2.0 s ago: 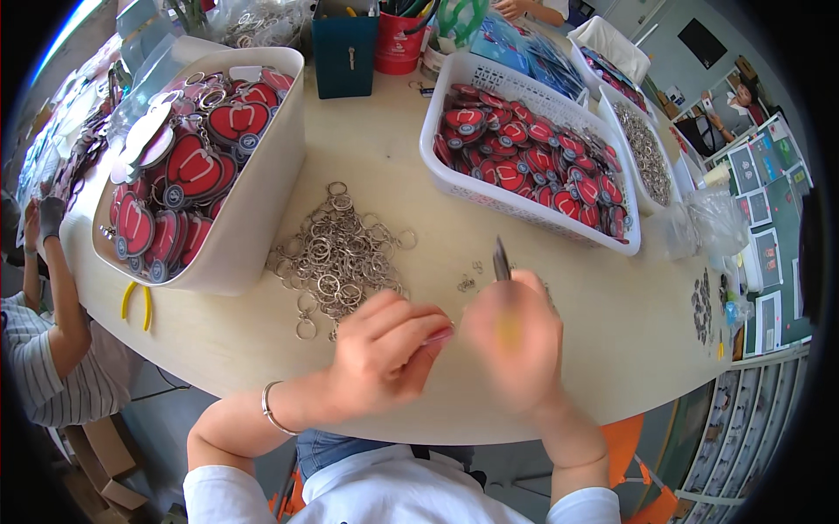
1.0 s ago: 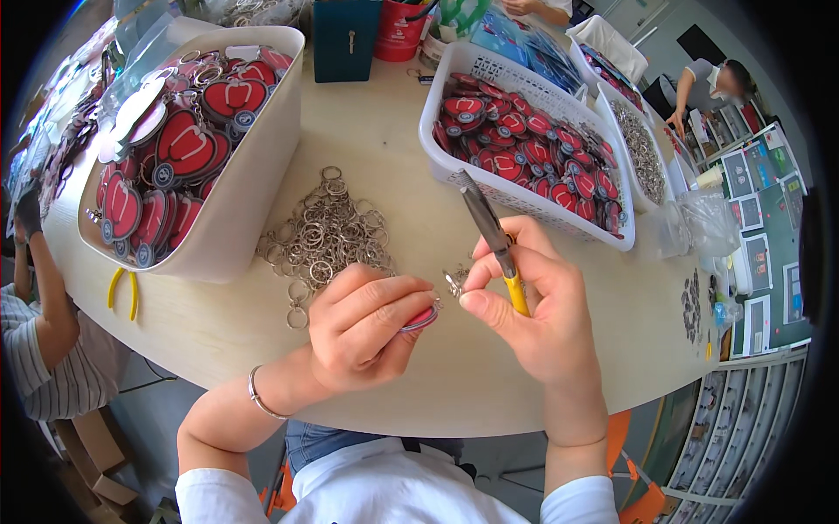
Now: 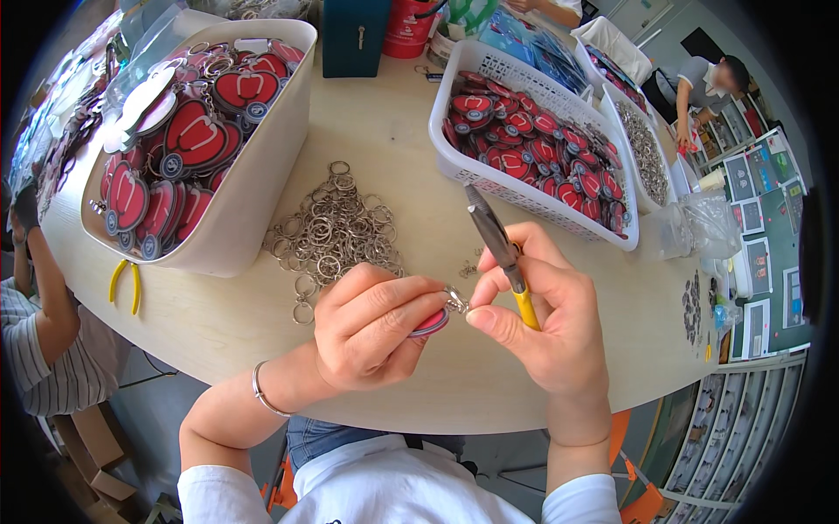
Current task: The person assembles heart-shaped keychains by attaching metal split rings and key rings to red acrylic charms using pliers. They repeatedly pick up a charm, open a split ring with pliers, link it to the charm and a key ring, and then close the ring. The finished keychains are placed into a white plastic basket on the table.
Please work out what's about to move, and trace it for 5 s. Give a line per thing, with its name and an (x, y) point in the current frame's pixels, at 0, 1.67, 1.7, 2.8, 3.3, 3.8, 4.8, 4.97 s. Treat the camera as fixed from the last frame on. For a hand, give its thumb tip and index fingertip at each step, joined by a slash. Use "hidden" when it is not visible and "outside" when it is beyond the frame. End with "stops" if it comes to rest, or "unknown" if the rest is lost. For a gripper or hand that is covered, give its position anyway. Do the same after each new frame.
yellow-handled pliers: (505, 255) (508, 252) (507, 252) (534, 285) (539, 254) (548, 282) (495, 376) (494, 378)
red heart charm: (430, 321) (432, 325) (431, 325) (423, 309) (433, 319) (428, 328) (423, 360) (423, 364)
metal key ring with chain: (458, 300) (460, 301) (459, 301) (476, 325) (479, 306) (475, 323) hidden hidden
left hand: (415, 318)/(438, 294) (436, 319)/(448, 302) (438, 321)/(449, 304) (452, 325)/(451, 306) (461, 336)/(458, 320) (440, 330)/(448, 314) (418, 353)/(441, 350) (415, 353)/(439, 354)
right hand: (466, 315)/(478, 304) (468, 315)/(481, 303) (468, 316)/(481, 304) (483, 339)/(502, 322) (484, 319)/(499, 306) (487, 345)/(505, 319) (486, 388)/(516, 385) (494, 385)/(514, 383)

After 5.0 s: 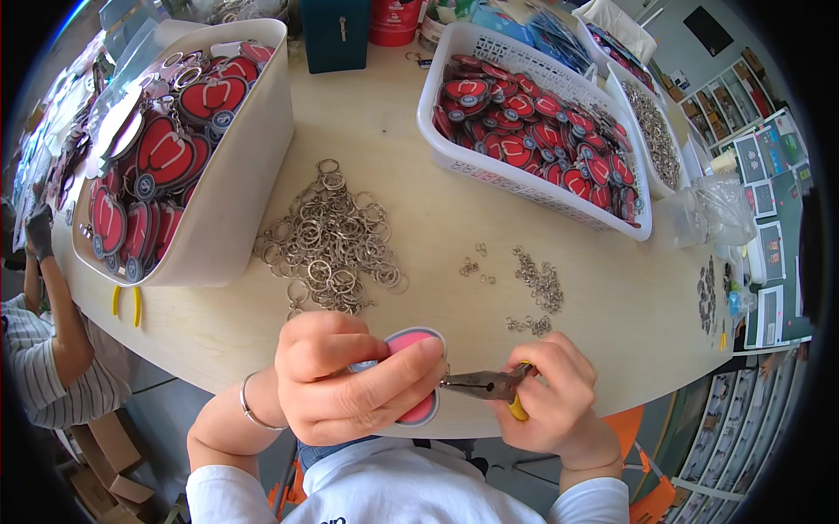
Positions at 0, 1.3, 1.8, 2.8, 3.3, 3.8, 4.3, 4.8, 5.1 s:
yellow-handled pliers: (496, 385) (545, 315) (574, 287) (496, 246) (528, 278) (505, 358) (537, 308) (510, 345) (474, 313)
red heart charm: hidden hidden hidden (446, 280) (455, 310) (452, 326) (449, 353) (452, 343) (413, 342)
small metal split ring: hidden hidden hidden hidden (479, 297) (479, 320) (477, 348) (466, 344) (429, 333)
left hand: (406, 363)/(429, 367) (149, 82)/(141, 69) (461, 93)/(462, 68) (444, 279)/(444, 262) (452, 298)/(466, 293) (467, 312)/(468, 306) (469, 358)/(460, 350) (431, 347)/(450, 328) (407, 340)/(417, 323)
right hand: (495, 391)/(516, 390) (516, 341)/(534, 323) (544, 307)/(552, 293) (487, 281)/(493, 271) (482, 296)/(490, 290) (484, 320)/(491, 320) (477, 350)/(485, 331) (474, 350)/(492, 340) (436, 331)/(451, 327)

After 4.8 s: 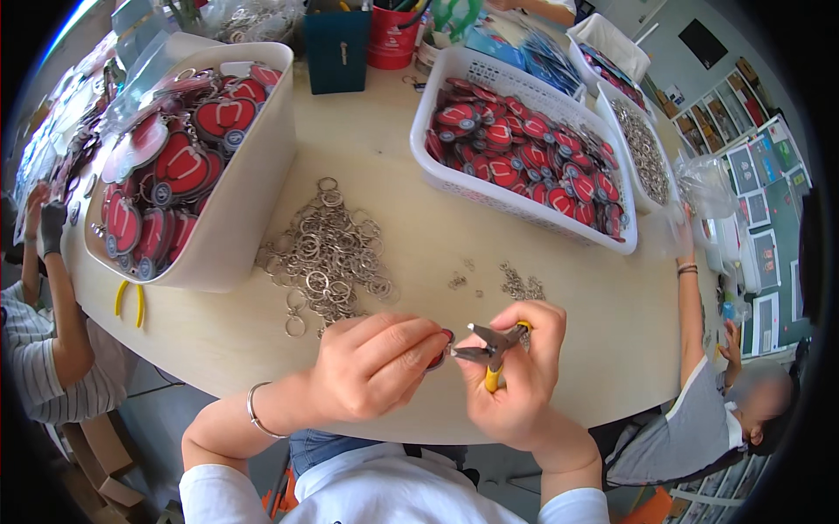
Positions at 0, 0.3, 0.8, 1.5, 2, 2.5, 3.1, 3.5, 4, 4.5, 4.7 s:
yellow-handled pliers: (493, 351) (459, 321) (454, 249) (442, 194) (442, 222) (430, 221) (456, 244) (461, 348) (455, 363) (458, 374) (458, 375)
red heart charm: (438, 348) (402, 347) (371, 307) (367, 281) (390, 306) (389, 312) (383, 318) (384, 331) (384, 342) stops
metal key ring with chain: hidden hidden hidden (429, 241) (430, 283) (419, 285) (419, 303) hidden hidden hidden hidden
small metal split ring: (451, 350) (417, 339) (383, 295) (382, 271) (403, 296) (403, 302) (398, 301) (395, 339) (392, 351) stops
left hand: (419, 352)/(436, 333) (397, 346)/(405, 329) (365, 307)/(363, 290) (371, 285)/(367, 272) (391, 308)/(388, 295) (392, 311)/(390, 295) (378, 319)/(382, 296) (357, 345)/(377, 317) (361, 348)/(378, 329) (364, 348)/(382, 335) (367, 352)/(383, 339)
right hand: (459, 356)/(475, 346) (424, 338)/(437, 333) (396, 284)/(410, 271) (412, 235)/(415, 244) (412, 276)/(414, 290) (402, 277)/(403, 293) (420, 306)/(416, 296) (436, 375)/(469, 363) (436, 379)/(469, 375) (440, 392)/(473, 388) (438, 396)/(474, 390)

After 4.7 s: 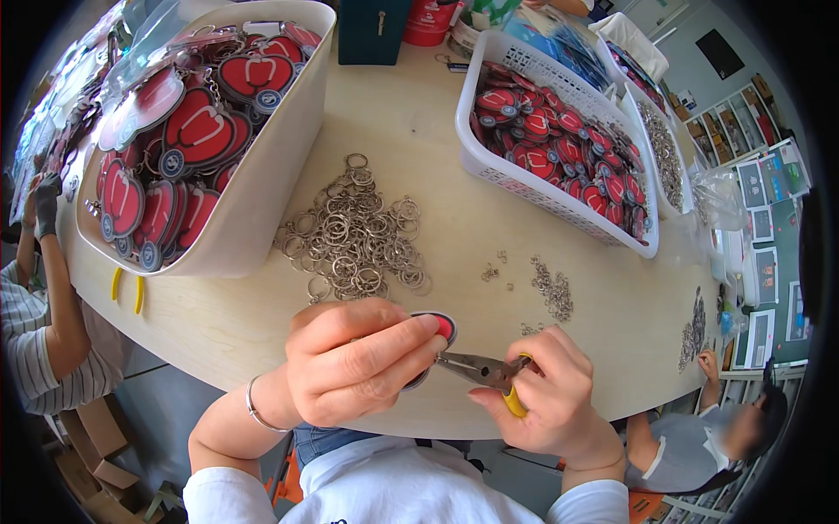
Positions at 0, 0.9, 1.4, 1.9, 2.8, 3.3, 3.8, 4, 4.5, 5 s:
yellow-handled pliers: (496, 373) (501, 374) (549, 320) (596, 293) (513, 261) (540, 269) (547, 265) (544, 261) (541, 261) (530, 278)
red heart charm: hidden hidden hidden hidden hidden (492, 286) (486, 287) (486, 290) (485, 297) (479, 317)
small metal split ring: hidden hidden hidden hidden hidden hidden (511, 297) (509, 297) (507, 302) (500, 310)
left hand: (408, 350)/(433, 339) (410, 356)/(437, 347) (188, 60)/(183, 44) (494, 107)/(507, 88) (493, 115)/(498, 110) (494, 276)/(487, 262) (492, 285)/(479, 280) (495, 294)/(480, 280) (501, 311)/(488, 295) (473, 313)/(484, 310)
right hand: (473, 394)/(511, 389) (492, 385)/(517, 384) (522, 343)/(537, 328) (572, 301)/(565, 300) (501, 289)/(511, 282) (522, 297)/(529, 293) (515, 302)/(517, 299) (513, 299)/(511, 298) (512, 301)/(511, 300) (507, 313)/(516, 306)

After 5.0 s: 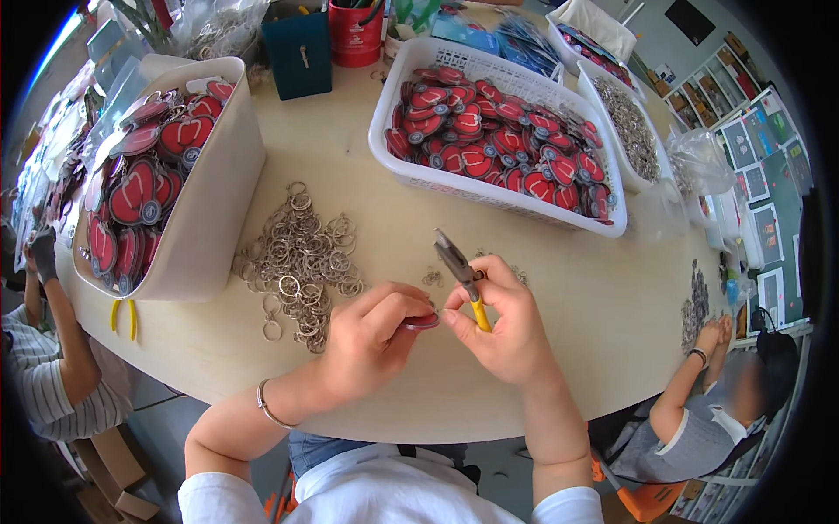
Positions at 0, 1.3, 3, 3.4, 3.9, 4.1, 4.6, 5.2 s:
yellow-handled pliers: (465, 276) (370, 207) (447, 266) (451, 348) (435, 372) (434, 374) (431, 384) (417, 393)
red heart charm: (418, 321) (392, 331) (378, 334) (364, 345) (360, 353) (359, 354) (358, 358) (340, 358)
small metal split ring: (438, 312) hidden (397, 324) (376, 343) (372, 354) (372, 356) (368, 366) (357, 370)
left hand: (415, 318)/(419, 313) (388, 330)/(388, 320) (386, 331)/(380, 318) (348, 352)/(359, 324) (340, 362)/(357, 333) (339, 363)/(356, 335) (349, 360)/(356, 345) (335, 354)/(347, 353)
right hand: (445, 315)/(455, 307) (370, 241)/(377, 232) (409, 330)/(419, 316) (413, 384)/(457, 366) (409, 398)/(450, 387) (407, 398)/(449, 388) (417, 396)/(447, 396) (406, 406)/(430, 408)

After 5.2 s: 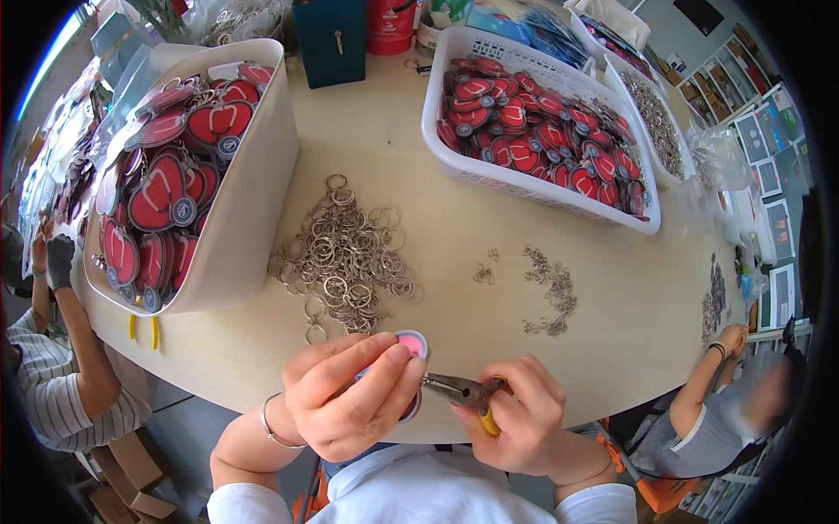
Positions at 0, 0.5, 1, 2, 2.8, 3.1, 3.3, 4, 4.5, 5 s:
yellow-handled pliers: (473, 394) (482, 389) (490, 383) (565, 317) (492, 247) (511, 247) (506, 256) (484, 278) (500, 273) (498, 274)
red heart charm: hidden hidden hidden hidden (441, 242) (444, 282) (446, 294) (446, 307) (449, 317) (454, 330)
small metal split ring: hidden hidden hidden hidden hidden hidden (483, 296) (477, 314) (476, 322) (478, 325)
left hand: (399, 362)/(417, 361) (402, 363)/(418, 366) (415, 361)/(429, 361) (465, 126)/(450, 121) (442, 233)/(441, 232) (448, 281)/(444, 272) (458, 298)/(452, 281) (469, 323)/(455, 306) (471, 328)/(459, 316) (473, 337)/(463, 324)
right hand: (462, 407)/(488, 408) (464, 400)/(494, 391) (478, 397)/(509, 392) (542, 331)/(555, 328) (485, 281)/(497, 275) (493, 287)/(504, 279) (489, 300)/(497, 291) (484, 315)/(498, 304) (479, 323)/(489, 311) (482, 321)/(488, 312)

